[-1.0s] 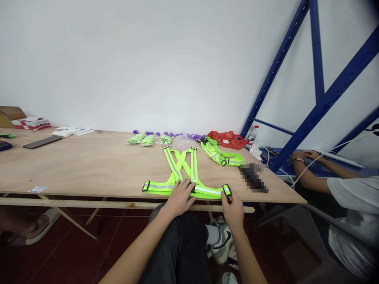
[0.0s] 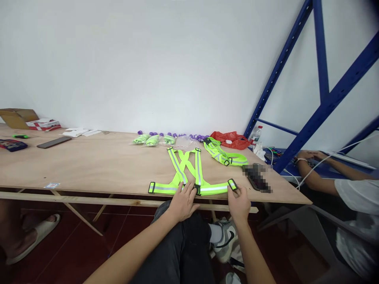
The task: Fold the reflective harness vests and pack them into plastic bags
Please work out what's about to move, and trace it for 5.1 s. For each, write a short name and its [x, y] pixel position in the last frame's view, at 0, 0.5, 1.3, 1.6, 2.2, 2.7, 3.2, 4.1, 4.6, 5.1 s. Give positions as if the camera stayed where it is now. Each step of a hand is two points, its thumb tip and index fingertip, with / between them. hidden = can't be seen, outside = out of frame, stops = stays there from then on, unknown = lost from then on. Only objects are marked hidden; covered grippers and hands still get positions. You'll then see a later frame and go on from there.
left hand: [200, 205]/[197, 190] [195, 202]/[196, 190] [179, 194]/[184, 187] [179, 193]/[184, 188] [178, 193]/[184, 187] [178, 193]/[184, 188] [179, 193]/[183, 188] [179, 193]/[182, 189] [179, 189]/[182, 187] [157, 186]/[157, 182]
right hand: [228, 186]/[233, 186] [191, 177]/[186, 178] [188, 191]/[184, 187] [202, 190]/[197, 185] [201, 189]/[197, 181] [205, 191]/[199, 184] [205, 193]/[196, 187] [184, 201]/[180, 185] stops

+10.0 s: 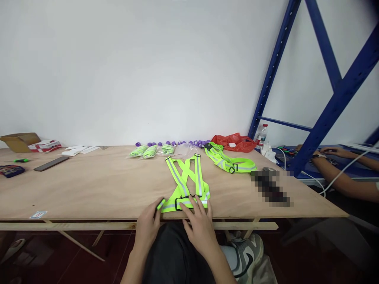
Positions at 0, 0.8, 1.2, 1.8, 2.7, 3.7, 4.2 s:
left hand: [161, 206]/[163, 197] [188, 185]/[192, 184] [202, 197]/[205, 188] [204, 201]/[203, 188] [204, 205]/[205, 189] [200, 208]/[205, 200] [199, 215]/[203, 199]
right hand: [187, 216]/[179, 203] [187, 218]/[180, 203] [185, 221]/[180, 203] [207, 209]/[201, 212] [206, 203]/[203, 208] [211, 204]/[204, 200] [210, 204]/[204, 205]

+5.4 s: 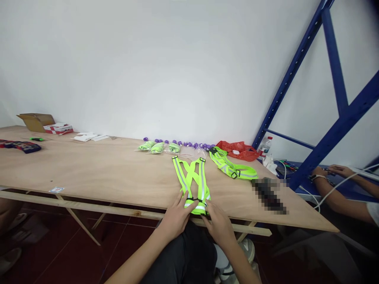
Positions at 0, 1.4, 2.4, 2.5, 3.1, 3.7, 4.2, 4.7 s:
left hand: [186, 212]/[198, 201] [194, 211]/[198, 198] [189, 212]/[197, 199] [189, 212]/[197, 199] [184, 211]/[194, 203] [189, 211]/[194, 199] [187, 208]/[192, 204] [189, 197]/[188, 198]
right hand: [205, 212]/[202, 205] [204, 211]/[200, 204] [202, 212]/[199, 207] [202, 211]/[200, 208] [199, 213]/[199, 208] [203, 212]/[199, 204] [201, 210]/[200, 203] [200, 198]/[201, 200]

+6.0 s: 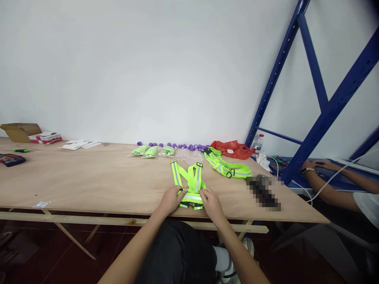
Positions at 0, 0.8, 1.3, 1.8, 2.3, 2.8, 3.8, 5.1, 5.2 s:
left hand: [186, 189]/[183, 195] [186, 188]/[184, 196] [185, 188]/[186, 192] [184, 189]/[184, 193] [184, 191]/[185, 195] [188, 215]/[188, 197] [185, 207]/[185, 200] [186, 190]/[184, 197] [185, 189]/[184, 196]
right hand: [201, 190]/[198, 196] [201, 192]/[197, 193] [197, 199]/[192, 194] [192, 202]/[191, 195] [191, 217]/[190, 196] [193, 211]/[191, 199] [195, 209]/[195, 201] [196, 195]/[196, 192] [196, 190]/[194, 189]

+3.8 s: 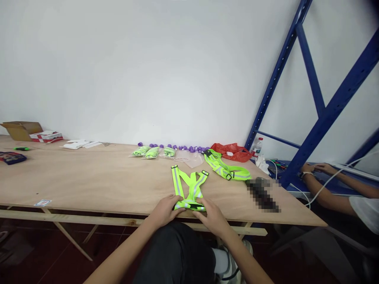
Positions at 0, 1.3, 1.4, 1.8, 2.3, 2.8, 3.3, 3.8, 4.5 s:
neon green reflective harness vest: [190, 191] [191, 186] stops
left hand: [185, 208]/[186, 201] [187, 191]/[184, 198] [186, 190]/[184, 197] [184, 186]/[181, 186] [184, 187]/[186, 187] [187, 189]/[189, 184] [189, 190]/[191, 185] stops
right hand: [196, 210]/[195, 202] [197, 197]/[196, 194] [196, 192]/[195, 190] [194, 187]/[197, 190] [193, 186]/[191, 181] [194, 187]/[190, 184] [193, 185]/[190, 183] [191, 176]/[189, 175] [190, 169]/[188, 171]

